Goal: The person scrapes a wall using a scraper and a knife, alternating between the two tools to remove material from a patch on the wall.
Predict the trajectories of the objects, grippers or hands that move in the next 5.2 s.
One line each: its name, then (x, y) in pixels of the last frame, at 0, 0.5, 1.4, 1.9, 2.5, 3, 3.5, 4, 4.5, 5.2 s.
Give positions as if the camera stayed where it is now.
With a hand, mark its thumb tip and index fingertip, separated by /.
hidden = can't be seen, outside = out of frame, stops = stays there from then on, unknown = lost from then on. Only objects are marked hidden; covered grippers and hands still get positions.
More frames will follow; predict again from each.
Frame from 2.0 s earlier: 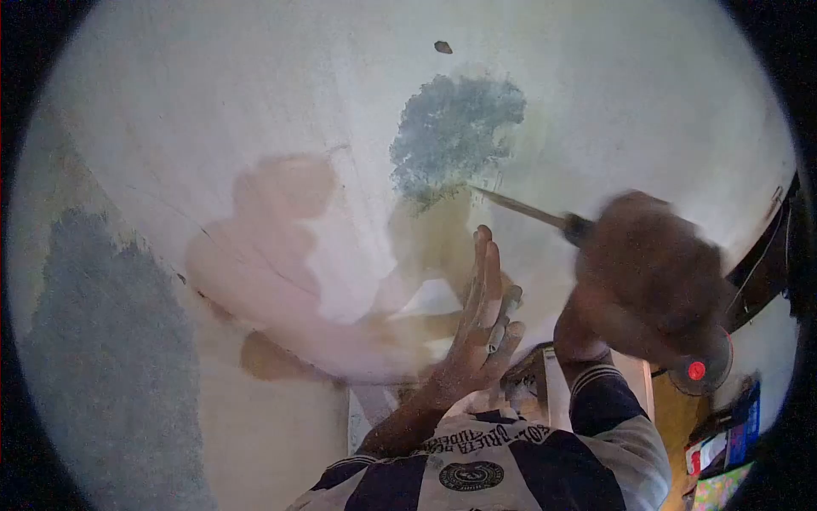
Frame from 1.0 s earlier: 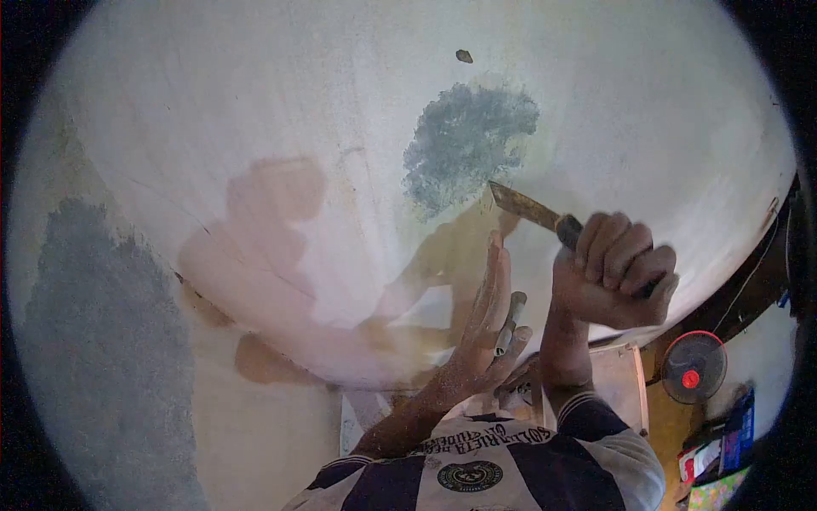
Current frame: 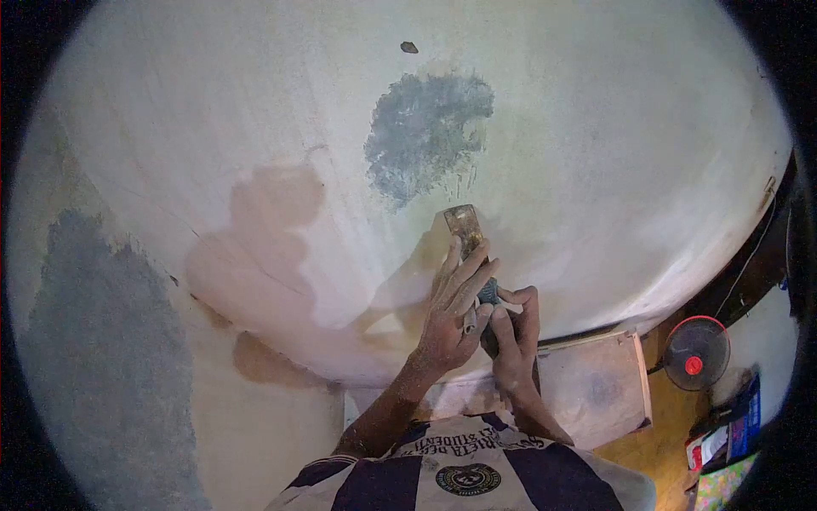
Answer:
metal scraper with dark handle: (481, 275) (462, 240) (455, 266) (453, 262) (452, 256) (453, 253) (453, 264) (450, 267) (449, 270) (444, 253)
small folded grey sandpaper piece: (468, 319) (457, 291) (452, 308) (449, 301) (453, 288) (459, 281) (457, 292) (456, 288) (454, 291) (452, 273)
left hand: (495, 300)/(495, 261) (474, 268)/(484, 241) (468, 285)/(474, 261) (465, 283)/(474, 263) (466, 275)/(475, 256) (470, 272)/(476, 258) (465, 273)/(473, 261) (463, 274)/(471, 255) (462, 278)/(469, 247) (461, 266)/(466, 231)
right hand: (501, 308)/(505, 296) (488, 280)/(489, 277) (480, 293)/(481, 288) (476, 299)/(476, 295) (475, 295)/(476, 292) (481, 292)/(480, 290) (479, 294)/(478, 293) (475, 300)/(474, 296) (471, 300)/(472, 296) (468, 295)/(468, 291)

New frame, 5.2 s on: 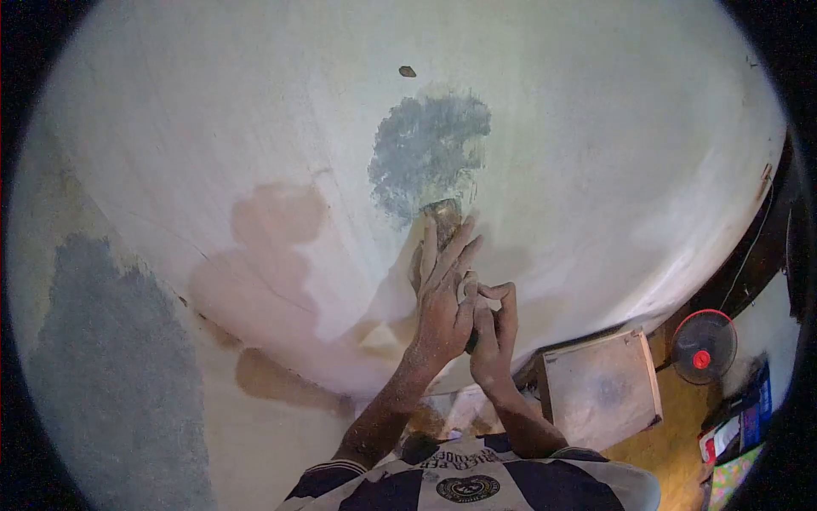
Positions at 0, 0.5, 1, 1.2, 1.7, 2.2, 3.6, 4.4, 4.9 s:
metal scraper with dark handle: (457, 268) (460, 273) (455, 283) (454, 279) (464, 252) (496, 269) (478, 276) (472, 277) (470, 276)
small folded grey sandpaper piece: (466, 287) (467, 292) (460, 298) (460, 295) (476, 270) (479, 301) (479, 302) (474, 296) (474, 294)
left hand: (475, 281)/(477, 246) (476, 279)/(479, 242) (468, 287)/(468, 247) (470, 283)/(470, 242) (484, 266)/(483, 218) (500, 287)/(497, 237) (492, 291)/(498, 282) (486, 287)/(485, 294) (482, 289)/(483, 293)
right hand: (482, 308)/(481, 304) (487, 300)/(484, 293) (477, 311)/(474, 302) (479, 310)/(476, 301) (492, 286)/(489, 279) (498, 318)/(521, 287) (492, 317)/(497, 310) (482, 320)/(489, 313) (483, 322)/(489, 314)

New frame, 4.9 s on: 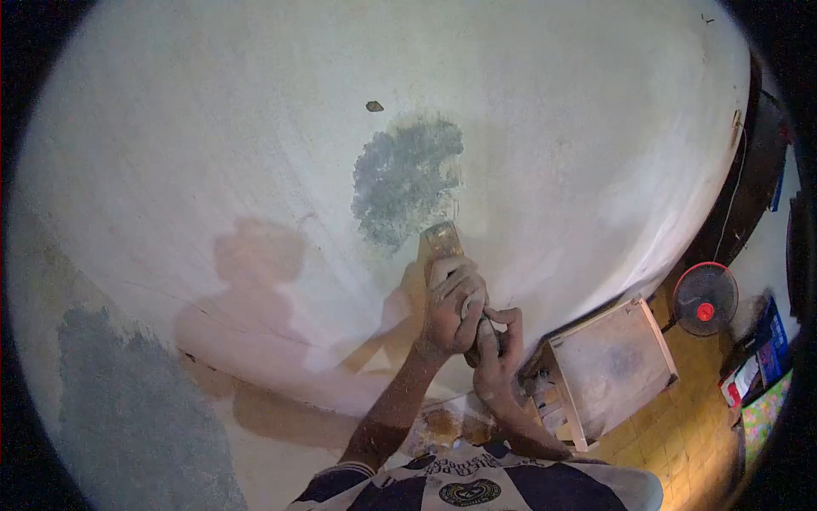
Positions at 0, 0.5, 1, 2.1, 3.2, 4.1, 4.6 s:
metal scraper with dark handle: (462, 287) (462, 291) (465, 284) (462, 272) (473, 273) (465, 283) (479, 273)
small folded grey sandpaper piece: (470, 304) (473, 304) (473, 298) (466, 278) (479, 279) (470, 286) (485, 277)
left hand: (476, 298)/(478, 301) (483, 294)/(483, 290) (483, 279)/(482, 279) (479, 268)/(484, 275) (490, 267)/(492, 276) (484, 265)/(486, 275) (495, 266)/(497, 280)
right hand: (482, 328)/(487, 320) (488, 323)/(490, 316) (491, 314)/(492, 304) (491, 313)/(492, 304) (497, 312)/(497, 303) (493, 314)/(493, 302) (507, 314)/(509, 305)

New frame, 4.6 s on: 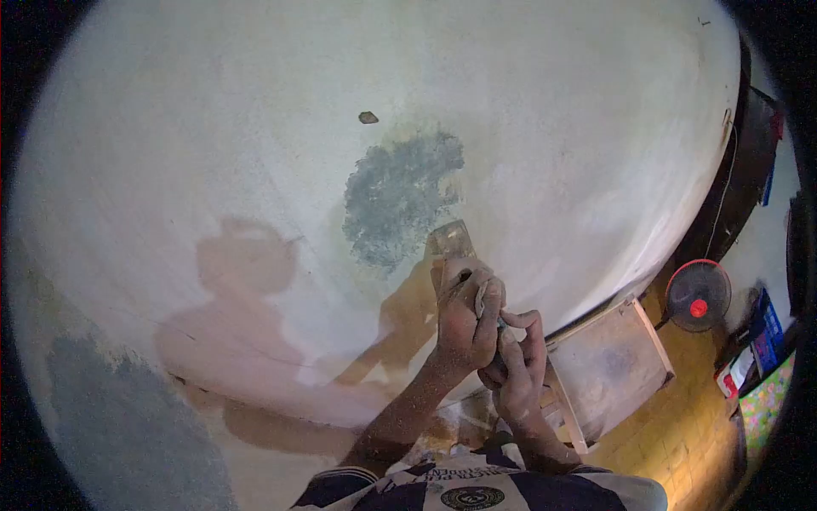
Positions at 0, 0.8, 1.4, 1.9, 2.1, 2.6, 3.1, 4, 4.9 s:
metal scraper with dark handle: (476, 294) (477, 292) (475, 297) (475, 283) (473, 274) (472, 291) (476, 288) (481, 283) (507, 263)
small folded grey sandpaper piece: (483, 298) (482, 293) (476, 299) (473, 282) (474, 271) (471, 286) (478, 283) (486, 288) (499, 336)
left hand: (493, 287)/(495, 300) (489, 278)/(488, 291) (490, 278)/(487, 287) (483, 265)/(487, 281) (486, 263)/(483, 272) (485, 275)/(486, 286) (485, 265)/(485, 275) (503, 274)/(503, 268) (517, 316)/(485, 258)
right hand: (506, 335)/(508, 325) (509, 329)/(505, 320) (510, 335)/(505, 326) (501, 322)/(501, 312) (502, 317)/(502, 308) (502, 326)/(503, 317) (506, 326)/(505, 315) (509, 315)/(513, 303) (620, 254)/(588, 285)

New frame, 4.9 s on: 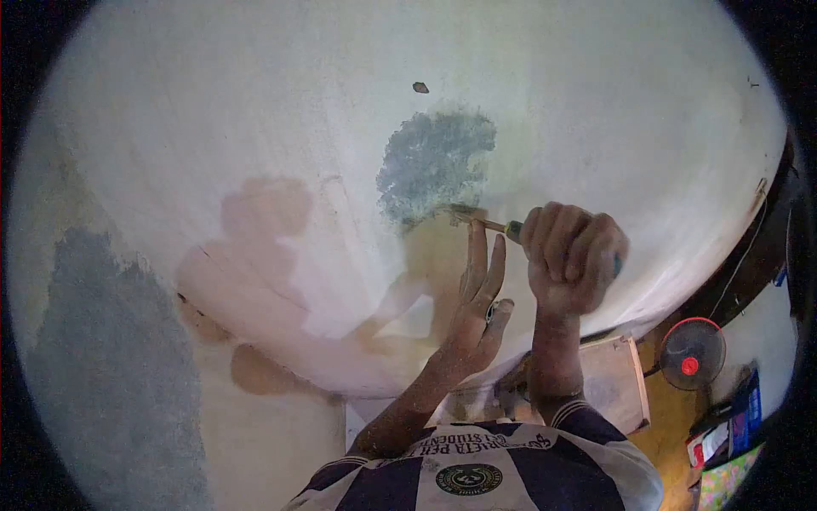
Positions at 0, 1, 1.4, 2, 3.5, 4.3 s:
metal scraper with dark handle: (513, 230) (475, 262) (520, 261) (487, 262) (460, 238) (462, 241)
small folded grey sandpaper piece: (493, 312) (464, 350) (453, 341) (455, 333) (455, 337) (452, 339)
left hand: (513, 297)/(496, 235) (485, 333)/(461, 275) (472, 324)/(446, 264) (470, 327)/(445, 270) (464, 332)/(471, 320) (461, 333)/(458, 310)
right hand: (616, 243)/(583, 272) (504, 252)/(500, 256) (495, 238)/(493, 245) (504, 311)/(512, 317) (455, 252)/(464, 263) (513, 299)/(501, 298)

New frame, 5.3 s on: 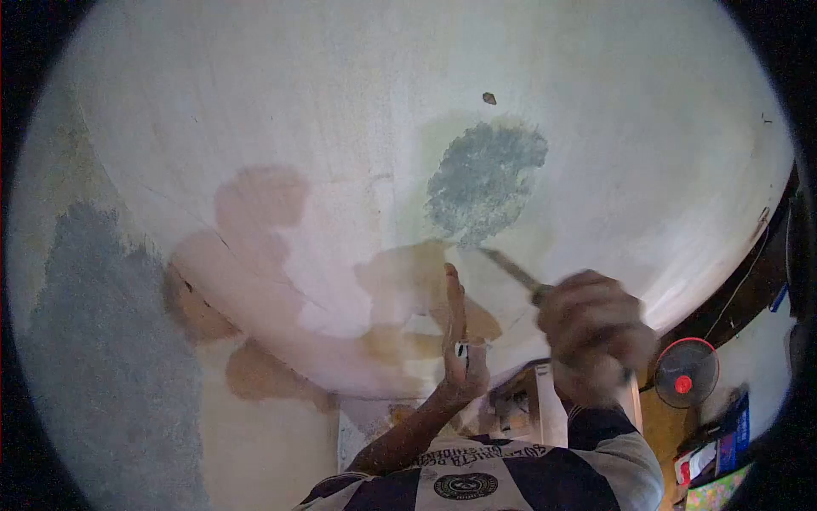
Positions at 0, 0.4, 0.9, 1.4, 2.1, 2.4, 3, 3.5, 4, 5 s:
metal scraper with dark handle: (539, 293) (503, 252) (515, 256) (510, 284) (488, 275) (504, 284) (536, 293) (538, 263) (560, 254) (601, 281)
small folded grey sandpaper piece: (462, 350) (464, 342) (476, 347) (473, 355) (462, 356) (465, 360) (465, 362) (470, 357) (498, 354) (487, 346)
left hand: (478, 340)/(457, 314) (475, 335)/(470, 308) (479, 333)/(466, 310) (487, 341)/(466, 310) (472, 341)/(464, 320) (478, 346)/(470, 321) (468, 348)/(465, 321) (484, 347)/(493, 322) (514, 346)/(518, 305) (502, 340)/(502, 306)
right hand: (524, 299)/(529, 310) (534, 271)/(522, 290) (534, 294)/(526, 304) (499, 317)/(506, 315) (524, 305)/(508, 315) (508, 320)/(508, 319) (504, 298)/(519, 308) (545, 297)/(552, 318) (585, 281)/(580, 300) (602, 306)/(599, 301)

